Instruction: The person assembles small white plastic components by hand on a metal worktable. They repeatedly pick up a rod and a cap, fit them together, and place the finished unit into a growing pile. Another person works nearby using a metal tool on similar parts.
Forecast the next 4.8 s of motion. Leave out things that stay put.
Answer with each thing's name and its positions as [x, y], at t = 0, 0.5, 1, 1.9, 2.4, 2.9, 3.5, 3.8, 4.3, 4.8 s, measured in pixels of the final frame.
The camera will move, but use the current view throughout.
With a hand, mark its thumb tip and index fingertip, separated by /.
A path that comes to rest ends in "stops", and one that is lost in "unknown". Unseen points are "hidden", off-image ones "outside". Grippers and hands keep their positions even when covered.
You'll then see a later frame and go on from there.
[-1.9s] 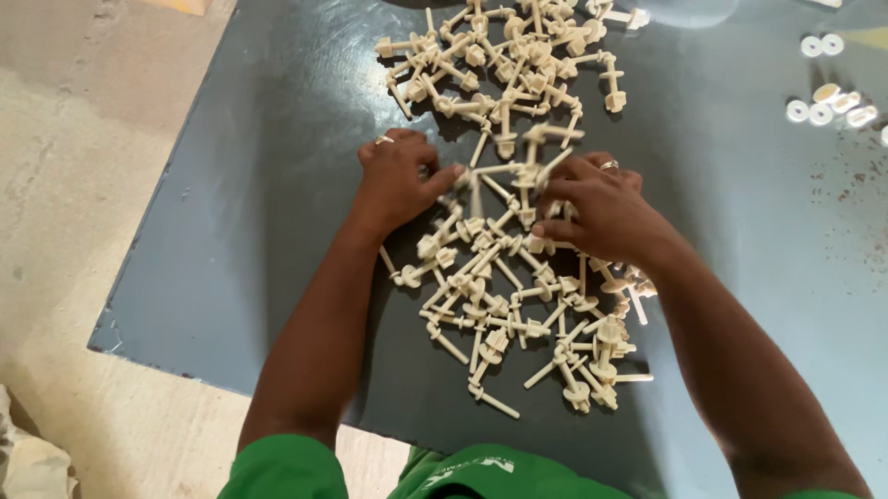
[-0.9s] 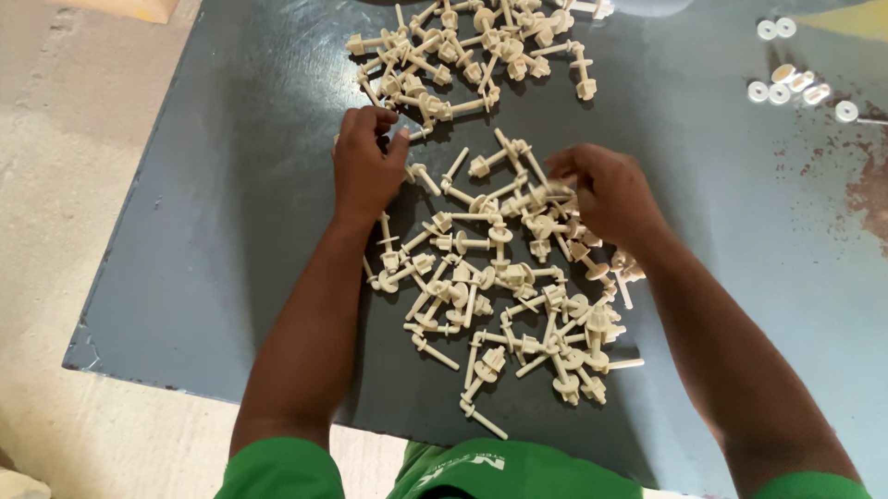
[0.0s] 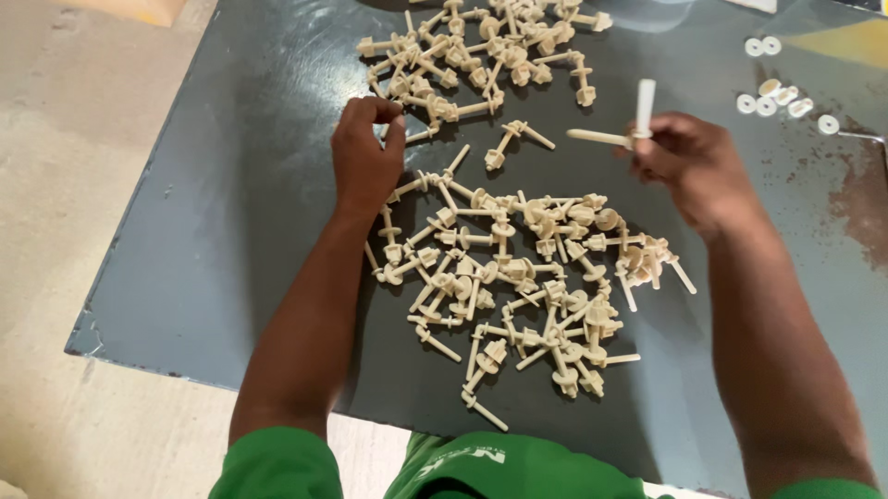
white L-shaped plastic rod: [627, 136] [734, 284] [759, 313] [766, 279] [773, 274] [762, 270] [754, 253] [763, 256] [780, 265] [791, 272]
white plastic washer: [828, 125] [828, 125] [828, 125] [799, 250] [774, 284] hidden hidden hidden hidden hidden
white plastic cap nut: [801, 107] [801, 107] [801, 107] [801, 107] [801, 107] [801, 107] [796, 195] [802, 241] [810, 262] [819, 269]
left hand: [400, 117]/[394, 111] [716, 278]/[705, 256] [730, 309]/[713, 291] [746, 269]/[731, 257] [773, 283]/[752, 263] [729, 248]/[711, 252] [722, 241]/[709, 242] [723, 246]/[709, 243] [741, 254]/[724, 248] [748, 258]/[732, 252]
right hand: [641, 143]/[634, 140] [681, 281]/[700, 260] [803, 156]/[802, 137] [786, 242]/[782, 233] [768, 281]/[765, 265] [794, 170]/[791, 143] [803, 200]/[799, 177] [797, 252]/[801, 236] [804, 266]/[793, 248] outside/[856, 262]

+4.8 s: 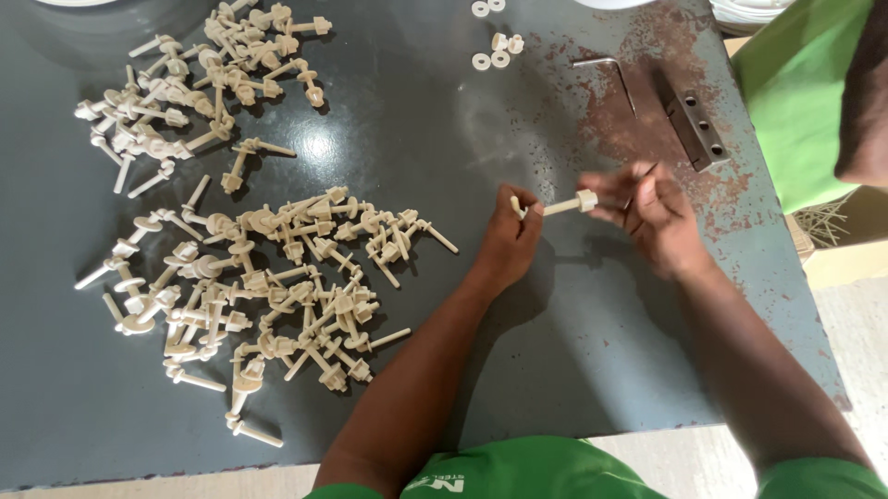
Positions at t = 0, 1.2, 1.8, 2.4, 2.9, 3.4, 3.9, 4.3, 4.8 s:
white L-shaped plastic rod: [551, 209] [541, 200] [561, 219] [542, 239] [425, 324] stops
white plastic cap nut: [587, 201] [567, 192] [584, 223] [555, 243] [447, 318] [447, 318] [447, 318] [447, 318] hidden
left hand: [538, 205]/[529, 204] [534, 198]/[526, 195] [555, 211]/[547, 201] [537, 248]/[531, 233] [367, 303]/[393, 274] [249, 194]/[255, 170] [160, 219]/[160, 207] [160, 216]/[156, 191] [202, 207]/[207, 195]
right hand: [654, 186]/[626, 187] [619, 199]/[605, 189] [591, 220]/[586, 221] [575, 213]/[561, 235] [461, 254]/[460, 242] [328, 138]/[288, 111] [444, 171]/[407, 169] [413, 160]/[396, 148] [278, 182]/[263, 169]

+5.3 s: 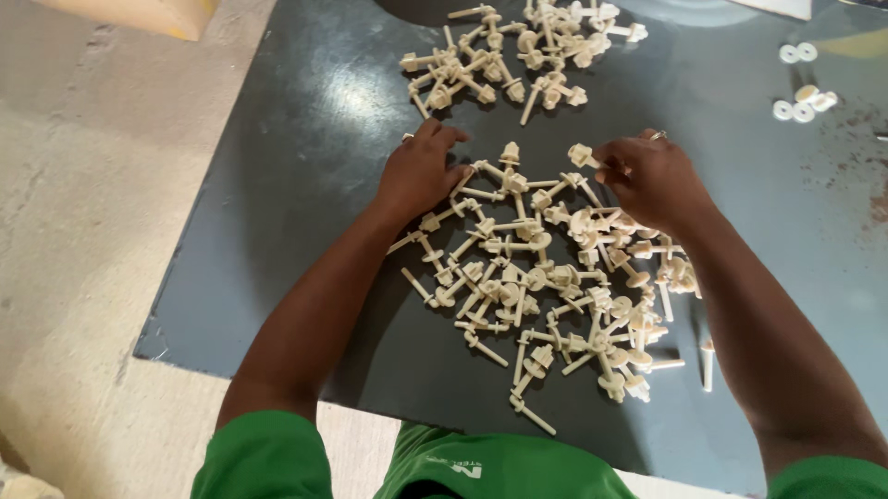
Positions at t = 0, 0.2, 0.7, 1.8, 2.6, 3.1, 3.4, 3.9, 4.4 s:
large pile of white plastic bolts: [548, 277] [548, 277] [548, 277] [548, 277] [539, 271] [526, 252] stops
small pile of white plastic bolts: [516, 58] [516, 58] [522, 44] [557, 1] [557, 1] [557, 1] [557, 1] outside outside
left hand: [465, 176]/[463, 148] [464, 179]/[468, 161] [443, 113]/[416, 68] [415, 109]/[409, 91] [440, 171]/[469, 171] [424, 104]/[432, 84] [422, 100]/[434, 100] [435, 102]/[447, 70] [434, 97]/[433, 95]
right hand: [598, 175]/[602, 165] [599, 174]/[597, 178] [576, 102]/[582, 70] [588, 117]/[600, 103] [520, 156]/[503, 156] [511, 150]/[480, 141] [535, 98]/[512, 85] [585, 59]/[565, 28] [606, 93]/[603, 88]

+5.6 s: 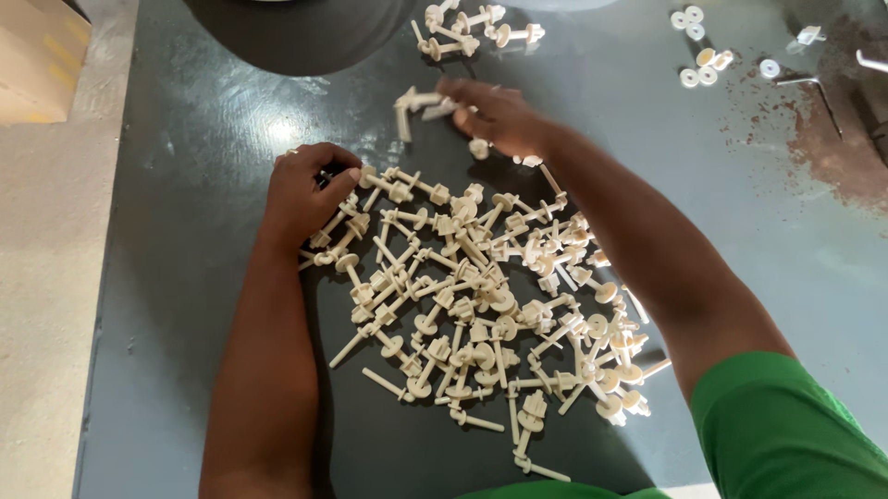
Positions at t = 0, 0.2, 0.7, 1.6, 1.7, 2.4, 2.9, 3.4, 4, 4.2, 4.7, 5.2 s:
large pile of white plastic bolts: [479, 298] [479, 298] [479, 298] [479, 298] [479, 298] [559, 326] [594, 348] [631, 349] [632, 324] [622, 331] [635, 347] [624, 344]
small pile of white plastic bolts: [472, 28] [472, 28] [444, 93] hidden hidden hidden hidden hidden hidden hidden hidden hidden
left hand: [355, 175]/[354, 163] [355, 176]/[352, 160] [361, 180]/[361, 166] [313, 277]/[301, 244] [342, 324]/[320, 284] [531, 475]/[516, 456] [519, 457]/[521, 453] [568, 488]/[554, 463] outside/[634, 463] outside/[628, 466] [606, 409]/[600, 361] [608, 398]/[604, 370]
right hand: [460, 112]/[445, 92] [475, 87]/[467, 87] [485, 117]/[458, 98] [746, 300]/[737, 241] [763, 359]/[758, 284] [739, 398]/[717, 380] [665, 379]/[667, 360] [754, 419]/[747, 380] [698, 438]/[686, 409] [695, 434]/[679, 389] [691, 361]/[688, 310] [741, 293]/[752, 284]

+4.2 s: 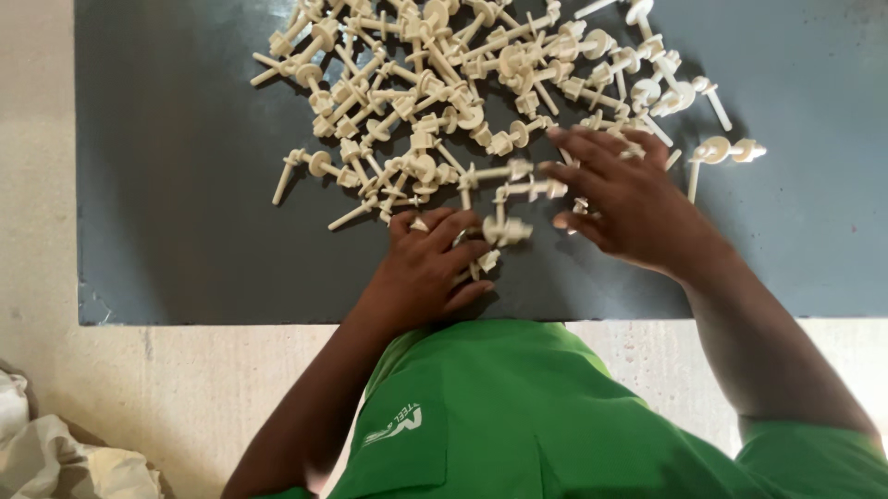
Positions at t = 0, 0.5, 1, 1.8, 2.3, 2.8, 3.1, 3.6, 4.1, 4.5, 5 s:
large pile of white plastic bolts: [479, 97] [503, 126] [491, 123] [477, 114] [453, 109] [424, 117] [430, 105] [438, 93] [409, 90] [372, 79] [379, 105]
left hand: [489, 286]/[485, 247] [463, 188]/[453, 130] [468, 178]/[462, 144] [490, 125]/[489, 112] [279, 138]/[242, 108] [328, 175]/[256, 97] [443, 314]/[395, 211] [501, 261]/[441, 179] [466, 257]/[420, 181] [406, 219]/[351, 185] [643, 291]/[624, 273]
right hand: [560, 220]/[548, 174] [572, 151]/[567, 85] [631, 63]/[637, 43] [578, 67]/[537, 29] [637, 47]/outside [553, 108]/[587, 5] [632, 244]/[707, 115] [538, 260]/[548, 128] [511, 249]/[529, 119] [613, 167]/[657, 79] [769, 1]/outside

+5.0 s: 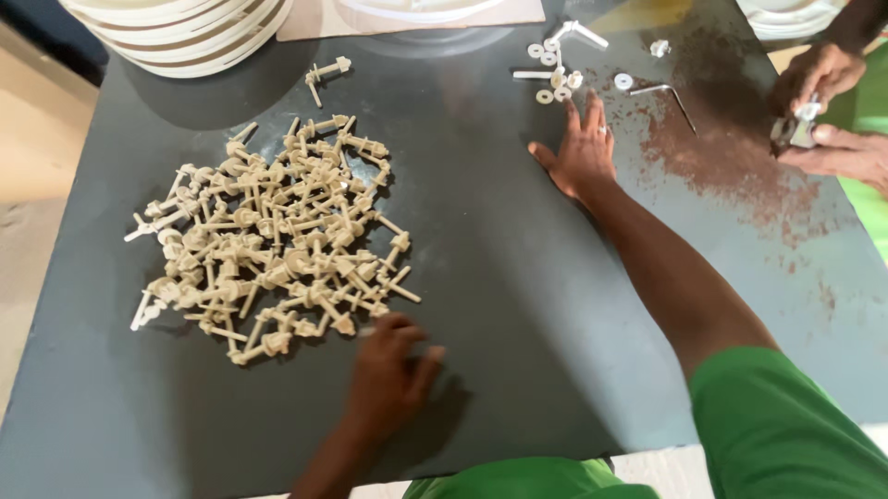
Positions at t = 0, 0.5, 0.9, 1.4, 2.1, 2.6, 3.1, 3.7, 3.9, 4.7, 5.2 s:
white L-shaped plastic rod: [541, 73] [570, 119] [546, 167] [523, 142] [491, 136] [493, 162] [493, 165] [516, 163] [517, 174] [540, 176] [543, 176]
white L-shaped plastic rod: [579, 32] [579, 32] [579, 32] [579, 32] [596, 27] [557, 236] stops
white plastic washer: [544, 97] [552, 135] [527, 243] [527, 243] [527, 243] [527, 243] [535, 239] [527, 178] hidden hidden hidden
white plastic cap nut: [559, 80] [559, 80] [559, 80] [559, 80] [559, 80] [559, 80] [559, 80] [559, 80] [559, 80] [590, 176] [587, 178]
left hand: [436, 351]/[420, 337] [540, 209]/[527, 215] [534, 186]/[522, 155] [516, 167]/[517, 146] [501, 160]/[474, 121] [493, 157]/[486, 141] [487, 152]/[479, 148] [522, 162]/[521, 167] [515, 159]/[518, 165] [535, 171]/[536, 166] [539, 173]/[533, 171]
right hand: [529, 151]/[570, 96] [549, 154]/[561, 116] [587, 112]/[574, 85] [596, 63]/[595, 43] [627, 85]/[629, 72] [611, 251]/[592, 238] [539, 250]/[528, 223] [533, 181]/[531, 165] [551, 178]/[554, 148] [578, 186]/[583, 164] [589, 185]/[580, 169]

